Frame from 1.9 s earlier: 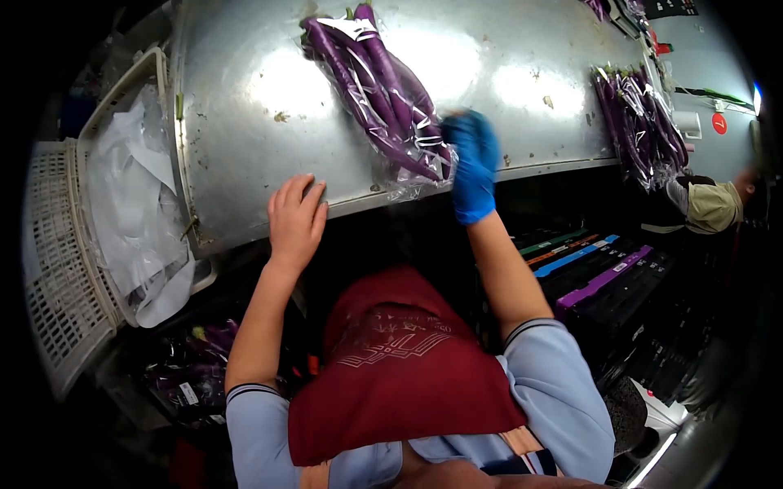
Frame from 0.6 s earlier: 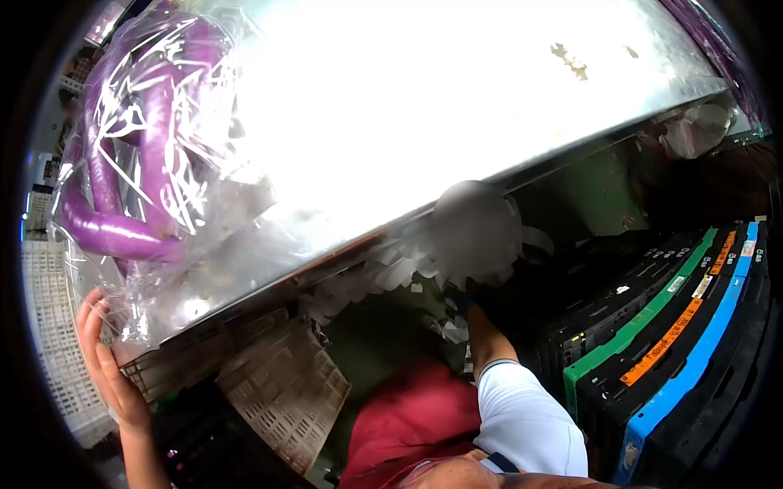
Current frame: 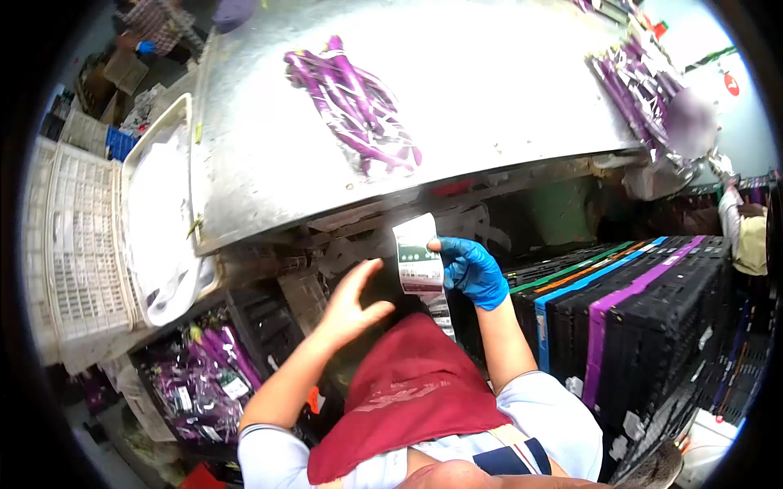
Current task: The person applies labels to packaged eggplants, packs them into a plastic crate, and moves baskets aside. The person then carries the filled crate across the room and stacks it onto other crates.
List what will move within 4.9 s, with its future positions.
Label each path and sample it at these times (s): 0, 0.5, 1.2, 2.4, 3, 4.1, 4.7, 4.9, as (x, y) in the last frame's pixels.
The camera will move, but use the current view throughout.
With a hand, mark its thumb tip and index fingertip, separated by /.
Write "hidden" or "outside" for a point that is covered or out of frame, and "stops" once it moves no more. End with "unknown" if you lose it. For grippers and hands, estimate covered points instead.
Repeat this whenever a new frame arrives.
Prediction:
clear bag of purple eggplants: (352, 108) (352, 108) (352, 108) (352, 108) (352, 108) (175, 376) (189, 339) (188, 335)
long strip of sticker labels: (418, 257) (376, 312) (382, 247) (415, 259) (467, 237) hidden hidden hidden
green and white sticker label: hidden hidden (346, 201) (303, 7) (169, 360) stops
left hand: (390, 304)/(380, 268) (358, 331)/(361, 313) (359, 255)/(366, 239) (384, 254)/(388, 253) (373, 167)/(370, 173) (160, 404)/(154, 403) (170, 363)/(172, 363) (174, 367)/(182, 369)
right hand: (460, 243)/(429, 243) (347, 256)/(357, 245) (379, 206)/(371, 197) (325, 17)/(331, 12) (436, 202)/(445, 210) (298, 292)/(303, 287) (335, 314)/(340, 308) (425, 295)/(429, 291)

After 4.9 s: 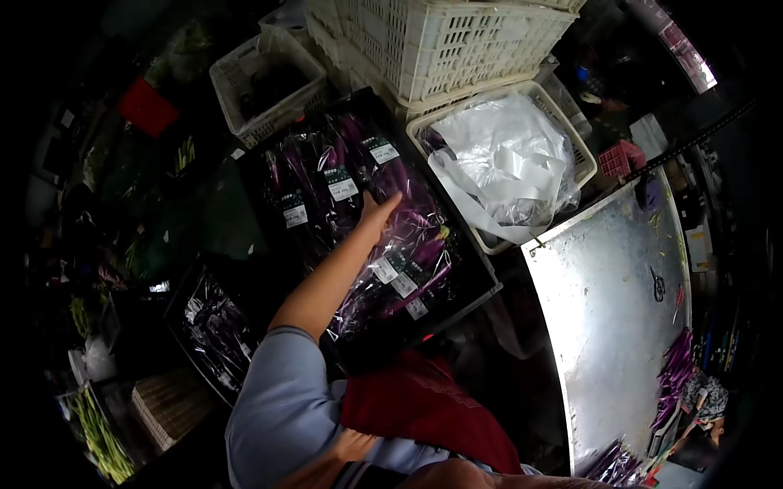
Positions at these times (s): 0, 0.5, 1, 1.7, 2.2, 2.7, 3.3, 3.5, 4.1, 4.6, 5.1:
black plastic crate of bagged eggplants: (367, 230) (367, 230) (355, 226) (359, 223) (324, 248) (348, 242) (326, 244) (301, 280) (250, 380) (227, 364) (216, 315)
left hand: (398, 194)/(379, 187) (404, 220)/(401, 195) (319, 264)/(295, 242) (302, 292)/(297, 288) (248, 280)/(243, 277) (237, 321)/(217, 317) (304, 365)/(308, 368) (264, 400)/(269, 405) (258, 477)/(263, 480) (240, 466)/(245, 468) (239, 420)/(246, 420)
right hand: (466, 394)/(467, 394) (462, 311)/(462, 299) (469, 247)/(475, 229) (459, 237)/(458, 228) (388, 327)/(392, 312) (323, 129)/(321, 112) (329, 123)/(336, 119) (322, 147)/(330, 145) (192, 299)/(194, 295) (150, 289)/(150, 287) (153, 260)/(151, 261)

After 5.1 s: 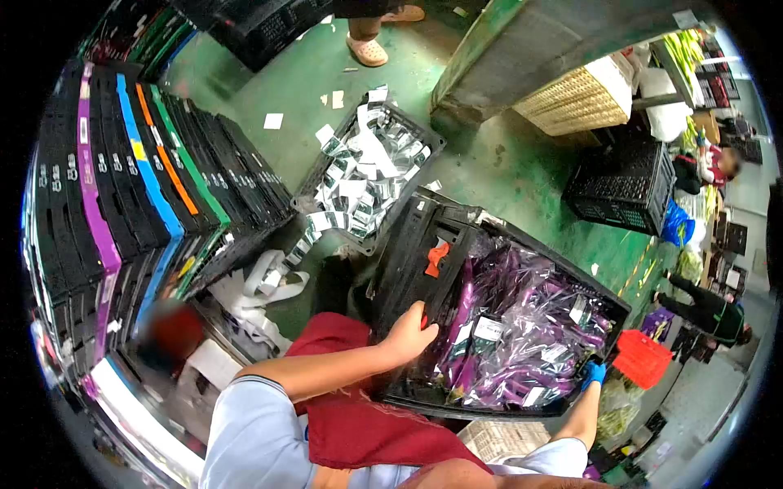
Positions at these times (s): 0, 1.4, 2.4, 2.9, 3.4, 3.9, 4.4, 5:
black plastic crate of bagged eggplants: (508, 318) (510, 323) (513, 320) (531, 373) (513, 383) (501, 375) (523, 366) (524, 363)
left hand: (436, 325)/(425, 314) (435, 221)/(431, 212) (439, 205)/(440, 209) (477, 254)/(479, 262) (488, 311)/(483, 310) (474, 279)/(470, 277) (559, 266)/(576, 237) (571, 274)/(574, 261)
right hand: (588, 361)/(590, 358) (591, 363)/(596, 358) (600, 365)/(608, 368) (501, 412)/(506, 418) (467, 398)/(475, 410) (461, 402)/(472, 411) (462, 410)/(473, 416) (454, 417)/(470, 421)

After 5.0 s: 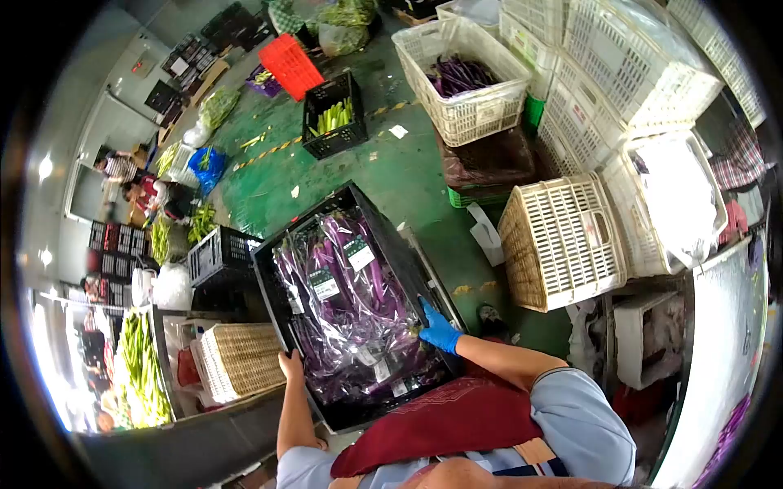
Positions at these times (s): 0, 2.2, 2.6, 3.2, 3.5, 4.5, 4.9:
black plastic crate of bagged eggplants: (352, 308) (431, 275) stops
left hand: (295, 349)/(290, 352) (345, 308)/(329, 298) unknown
right hand: (420, 333)/(419, 296) (535, 341)/(530, 336) unknown

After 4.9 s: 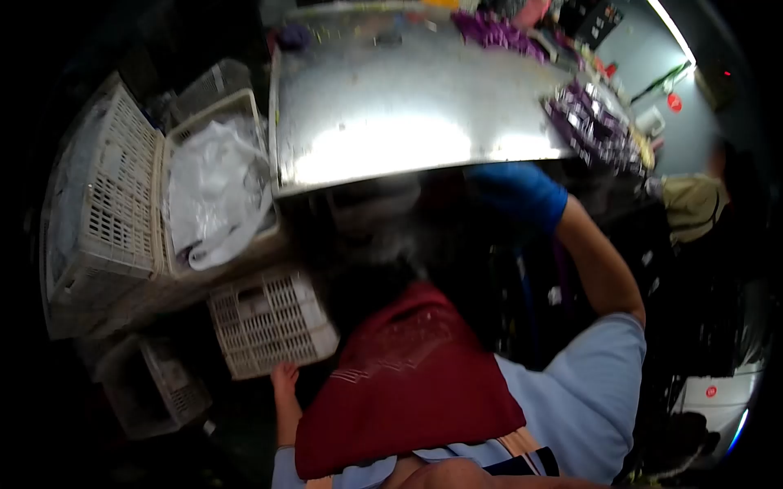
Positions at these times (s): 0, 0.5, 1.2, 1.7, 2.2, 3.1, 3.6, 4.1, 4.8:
long strip of sticker labels: hidden (440, 330) (440, 330) (440, 330) (440, 330) (443, 326) (467, 409) (460, 400) hidden
left hand: (283, 362)/(286, 360) (284, 396)/(286, 396) (318, 370)/(320, 370) (333, 300)/(334, 298) (316, 295)/(301, 275) (313, 293)/(299, 274) (304, 296)/(293, 278) (349, 291)/(345, 290) (335, 329)/(337, 330)
right hand: (484, 193)/(474, 178) (423, 215)/(421, 208) (410, 254)/(410, 259) (448, 322)/(446, 325) (424, 331)/(425, 334) (441, 346)/(439, 350) (536, 467)/(531, 471) (503, 447)/(499, 446) (451, 288)/(448, 287)

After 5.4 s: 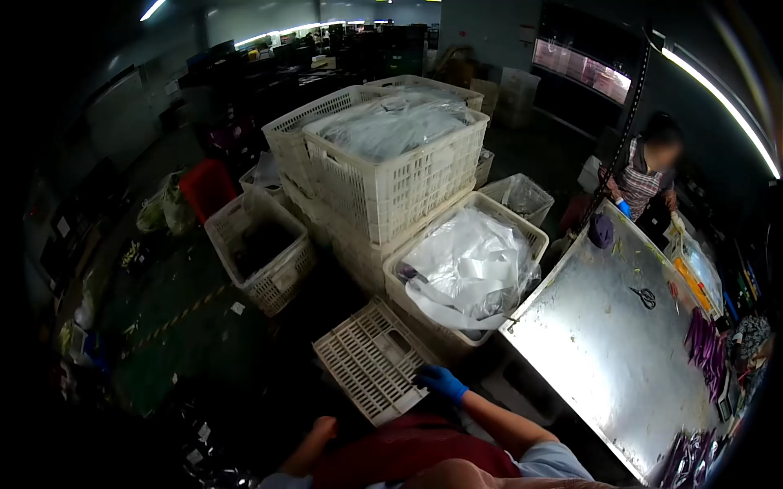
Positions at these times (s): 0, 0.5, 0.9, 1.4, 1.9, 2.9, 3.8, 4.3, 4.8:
white basket covered with plastic sheet: (394, 153) (394, 153) (394, 153) (393, 152) (392, 152) (404, 164) (400, 186) (387, 198) (396, 194)
left hand: (334, 418)/(336, 419) (352, 260)/(349, 254) (336, 205)/(336, 198) (340, 156)/(351, 154) (354, 162)/(356, 164) (390, 152)/(388, 153) (385, 210)/(362, 200) (340, 226)/(328, 219) (331, 222)/(334, 209)
right hand: (419, 379)/(415, 374) (410, 302)/(404, 294) (396, 186)/(395, 179) (359, 170)/(374, 169) (392, 172)/(407, 168) (440, 187)/(455, 178) (454, 210)/(471, 203) (418, 240)/(439, 230) (417, 238)/(438, 230)

